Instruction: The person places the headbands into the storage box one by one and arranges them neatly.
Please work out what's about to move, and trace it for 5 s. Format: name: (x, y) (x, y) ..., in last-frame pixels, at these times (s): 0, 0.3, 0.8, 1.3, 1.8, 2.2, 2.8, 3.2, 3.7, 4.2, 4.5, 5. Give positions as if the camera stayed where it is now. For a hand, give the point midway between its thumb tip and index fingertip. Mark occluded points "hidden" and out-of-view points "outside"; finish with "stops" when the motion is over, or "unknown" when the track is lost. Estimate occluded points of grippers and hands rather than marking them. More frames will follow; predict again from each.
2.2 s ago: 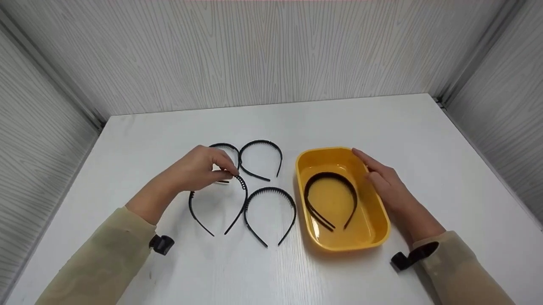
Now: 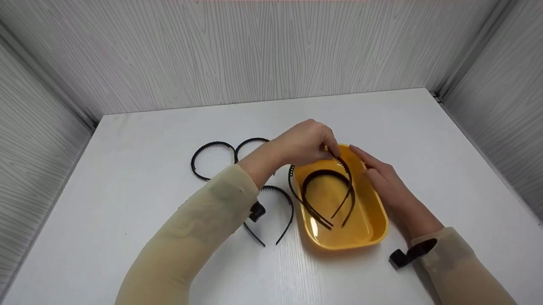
black toothed headband: (321, 185) (326, 189) (330, 192) (330, 194) stops
left hand: (333, 153) (338, 158) (339, 162) (339, 164) (338, 165) (339, 166) stops

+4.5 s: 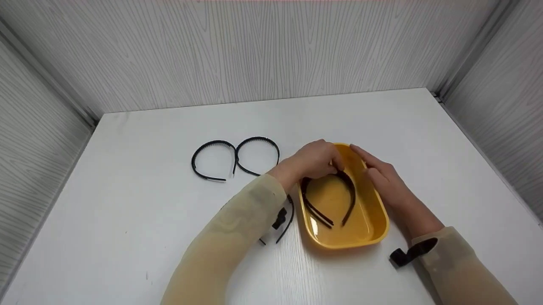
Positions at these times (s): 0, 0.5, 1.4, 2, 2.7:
left hand: (336, 167) (335, 168) (335, 167) (334, 166) (331, 156)

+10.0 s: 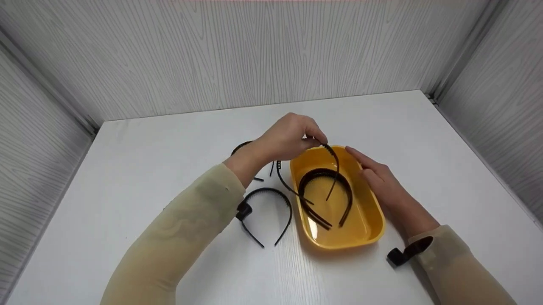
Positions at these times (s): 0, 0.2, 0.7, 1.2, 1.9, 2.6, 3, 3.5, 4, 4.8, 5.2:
black toothed headband: (308, 169) (318, 174) (326, 182) (327, 187) (328, 192) stops
left hand: (319, 140) (329, 143) (338, 152) (338, 157) (340, 162) (339, 167) stops

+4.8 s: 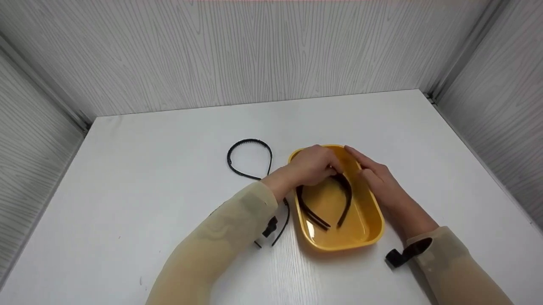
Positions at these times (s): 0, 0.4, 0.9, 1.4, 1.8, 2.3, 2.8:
left hand: (338, 169) (338, 169) (339, 170) (339, 169) (339, 170) (337, 168) (322, 151)

